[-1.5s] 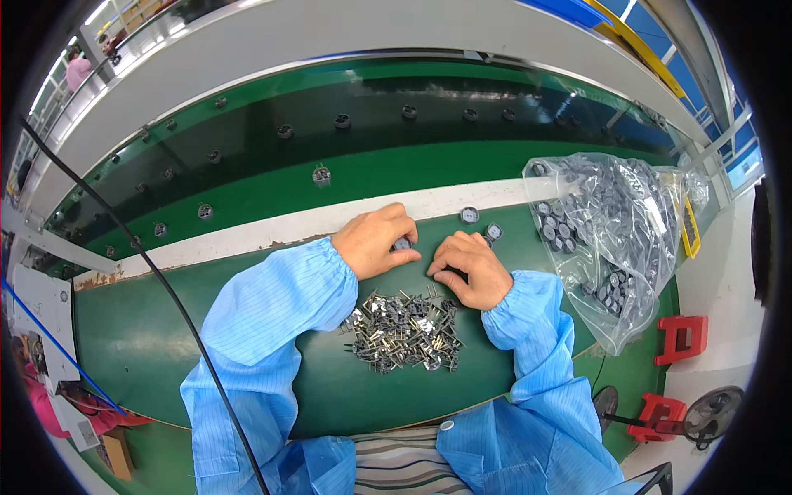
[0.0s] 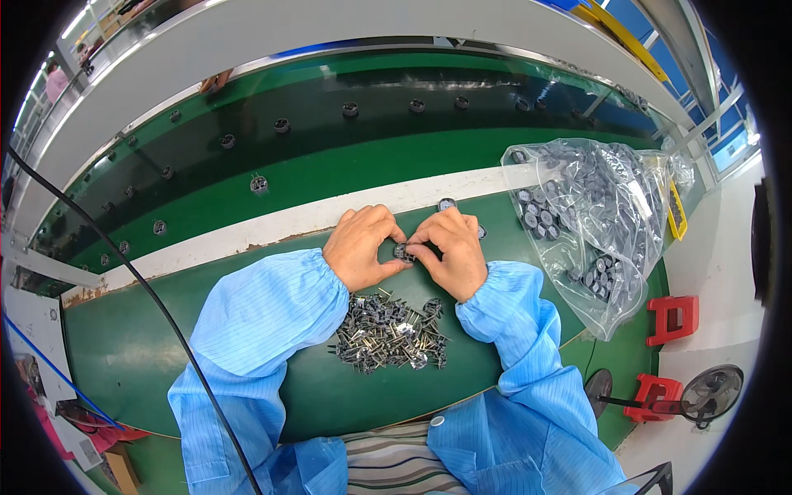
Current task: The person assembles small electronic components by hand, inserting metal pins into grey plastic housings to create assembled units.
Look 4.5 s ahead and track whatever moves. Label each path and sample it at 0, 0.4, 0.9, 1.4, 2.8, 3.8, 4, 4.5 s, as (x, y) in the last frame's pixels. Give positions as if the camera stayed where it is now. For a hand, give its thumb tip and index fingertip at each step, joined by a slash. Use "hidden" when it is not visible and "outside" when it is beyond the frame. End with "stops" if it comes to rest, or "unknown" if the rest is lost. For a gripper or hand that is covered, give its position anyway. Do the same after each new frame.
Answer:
grey round plastic housing: (403, 252) (398, 254) (316, 178) (181, 214) stops
grey round plastic housing: (447, 205) (447, 205) (439, 211) hidden (392, 248) (232, 194) stops
grey round plastic housing: (480, 231) (480, 231) (480, 231) (480, 231) (480, 231) (480, 231) (401, 246) (400, 245)
grey round plastic housing: hidden hidden hidden (465, 246) (465, 246) (465, 246) (386, 239) (385, 241)
metal pin insert: (407, 254) (401, 253) (316, 175) (231, 201) stops
metal pin insert: hidden hidden hidden hidden (433, 309) (433, 309) (436, 312) (422, 259)
left hand: (403, 266)/(397, 241) (404, 266)/(395, 243) (322, 188)/(311, 161) (382, 250)/(401, 249) (401, 262)/(394, 237) (392, 263)/(394, 208) (398, 260)/(398, 232) (400, 261)/(404, 232)
right hand: (412, 252)/(415, 247) (411, 249)/(413, 240) (439, 222)/(447, 200) (399, 306)/(388, 296) (406, 242)/(411, 235) (433, 267)/(430, 240) (444, 321)/(432, 304) (431, 251)/(430, 249)

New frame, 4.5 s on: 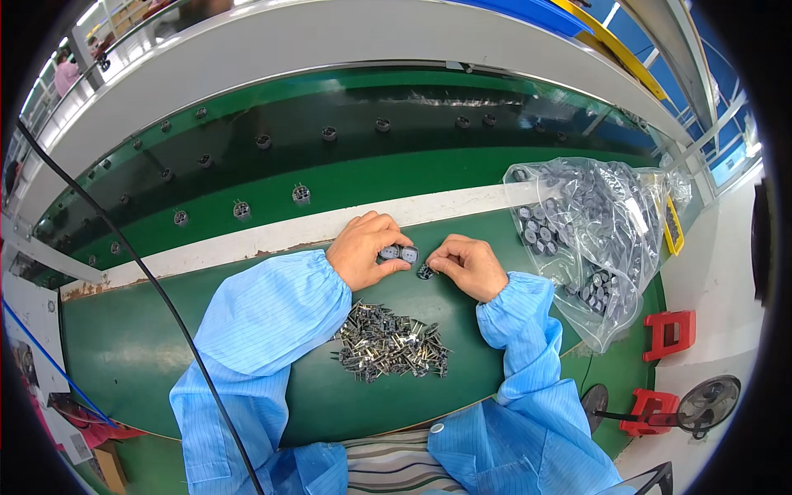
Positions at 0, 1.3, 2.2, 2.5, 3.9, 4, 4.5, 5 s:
clear plastic bag of housings: (592, 244) (592, 244) (592, 244) (598, 233) (589, 235) (587, 234) (598, 225) (609, 227)
grey round plastic housing: (408, 255) (395, 261) (324, 164) stops
grey round plastic housing: (390, 252) (386, 260) (368, 265) stops
metal pin insert: (424, 271) (407, 262) (313, 182) hidden hidden hidden hidden hidden
left hand: (404, 272)/(408, 245) (405, 276)/(401, 255) (321, 194)/(313, 164) (325, 196)/(325, 169) (323, 198)/(325, 183) (321, 199)/(322, 185) (323, 198)/(325, 188) (335, 194)/(337, 186)
right hand: (434, 264)/(433, 262) (413, 259)/(420, 254) (534, 220)/(540, 206) (562, 236)/(563, 226) (613, 196)/(627, 200) (608, 191)/(622, 196) (568, 212)/(580, 195) (559, 203)/(564, 190)

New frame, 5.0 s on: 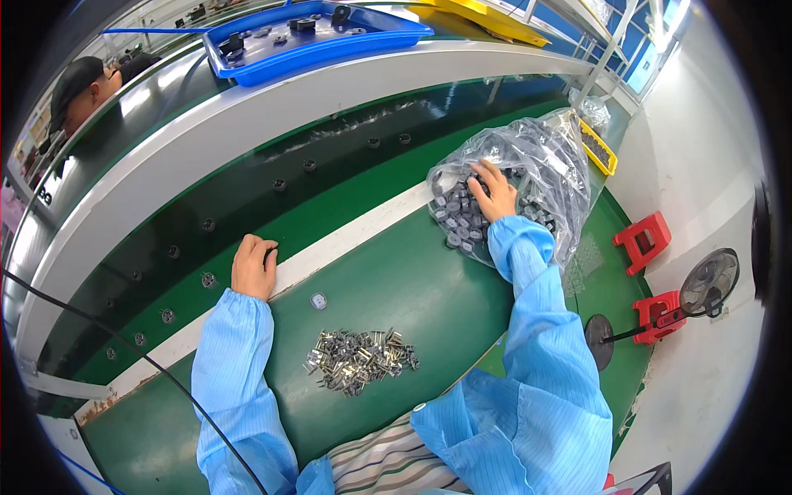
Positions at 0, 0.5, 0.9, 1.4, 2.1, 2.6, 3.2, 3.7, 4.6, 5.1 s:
clear plastic bag of housings: (520, 186) (511, 187) (511, 187) (511, 188) (508, 198) stops
left hand: (273, 253)/(272, 246) (269, 234)/(262, 222) (275, 246)/(269, 230) (276, 276)/(264, 255) outside outside outside outside (242, 485)/(196, 409) (257, 473)/(202, 395)
right hand: (469, 183)/(470, 170) (440, 207)/(439, 202) (429, 204)/(429, 201) (427, 196)/(429, 187) (468, 227)/(468, 207) (487, 294)/(471, 291) (542, 451)/(523, 445) (447, 309)/(448, 313) (383, 285)/(377, 266) (388, 231)/(387, 203)

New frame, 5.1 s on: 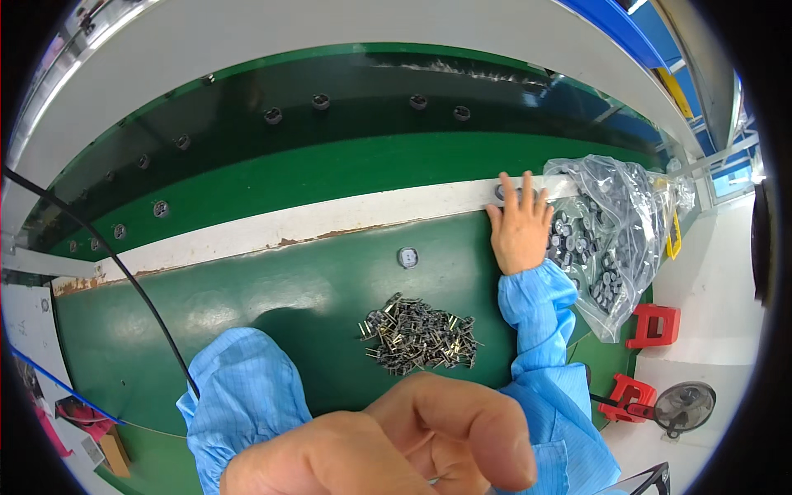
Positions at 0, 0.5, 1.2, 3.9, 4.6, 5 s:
grey round plastic housing: hidden (428, 203) (428, 203) (428, 203) (420, 257) (421, 254)
right hand: (497, 206)/(512, 178) (461, 260)/(447, 234) (488, 219)/(491, 195) (451, 259)/(448, 252) (439, 285)/(433, 268) (444, 281)/(445, 268)

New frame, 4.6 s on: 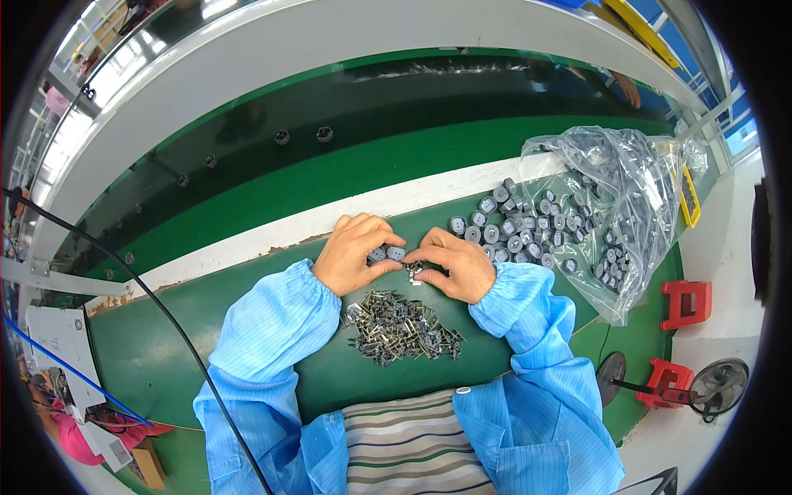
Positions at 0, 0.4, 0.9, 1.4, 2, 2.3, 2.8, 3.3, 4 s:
grey round plastic housing: (376, 255) (372, 256) hidden hidden hidden (364, 255) (375, 252) (394, 250) (395, 253)
grey round plastic housing: (396, 252) (395, 249) (399, 251) (391, 249) (390, 253) (322, 177) (237, 204) stops
metal pin insert: (415, 267) (414, 259) (403, 246) (383, 247) (386, 254) (321, 176) (237, 203) stops
metal pin insert: (415, 280) (415, 280) (415, 280) (415, 280) (415, 280) (411, 275) (411, 252) (414, 246) (397, 253)
left hand: (397, 269)/(401, 245) (398, 271)/(398, 244) (403, 266)/(398, 243) (403, 266)/(396, 244) (403, 263)/(396, 245) (336, 188)/(327, 173) (381, 271)/(377, 247) (393, 268)/(401, 244) (407, 267)/(389, 243)
right hand: (421, 278)/(412, 262) (426, 274)/(426, 261) (419, 238)/(422, 234) (408, 246)/(414, 240) (410, 248)/(412, 239) (418, 279)/(412, 267) (416, 250)/(425, 244) (422, 242)/(426, 238) (407, 247)/(413, 240)

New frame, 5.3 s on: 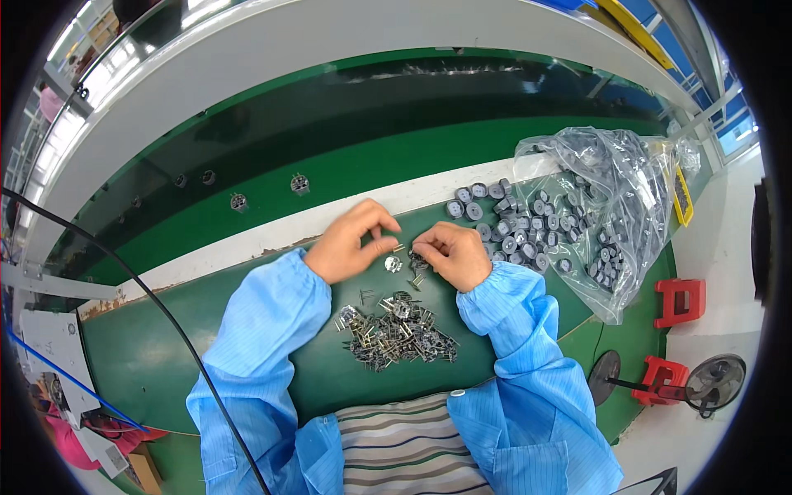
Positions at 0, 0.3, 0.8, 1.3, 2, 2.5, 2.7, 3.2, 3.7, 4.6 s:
grey round plastic housing: hidden hidden hidden hidden (455, 186) (416, 207) (400, 215) (418, 223) (420, 224) hidden
grey round plastic housing: hidden hidden hidden hidden hidden hidden hidden (401, 219) (405, 222) (382, 229)
grey round plastic housing: hidden hidden hidden hidden (436, 207) (406, 249) stops
grey round plastic housing: hidden hidden hidden hidden (423, 222) (385, 271) stops
metal pin insert: (417, 260) (422, 249) (420, 246) (424, 241) (437, 232) (447, 226) (451, 223) (435, 223) (423, 225) hidden
left hand: (388, 241)/(387, 222) (396, 263)/(395, 246) (406, 277)/(401, 267) (406, 271)/(409, 253) (391, 235)/(392, 207) (374, 236)/(410, 218) (360, 226)/(401, 196) (414, 237)/(421, 212) (419, 240)/(417, 217) (364, 187)/(365, 158)
right hand: (417, 250)/(418, 247) (428, 238)/(431, 235) (432, 234)/(434, 225) (437, 236)/(435, 224) (428, 227)/(433, 211) (427, 242)/(431, 234) (450, 219)/(455, 214) (440, 217)/(445, 215) (429, 219)/(434, 216) (433, 274)/(426, 262)

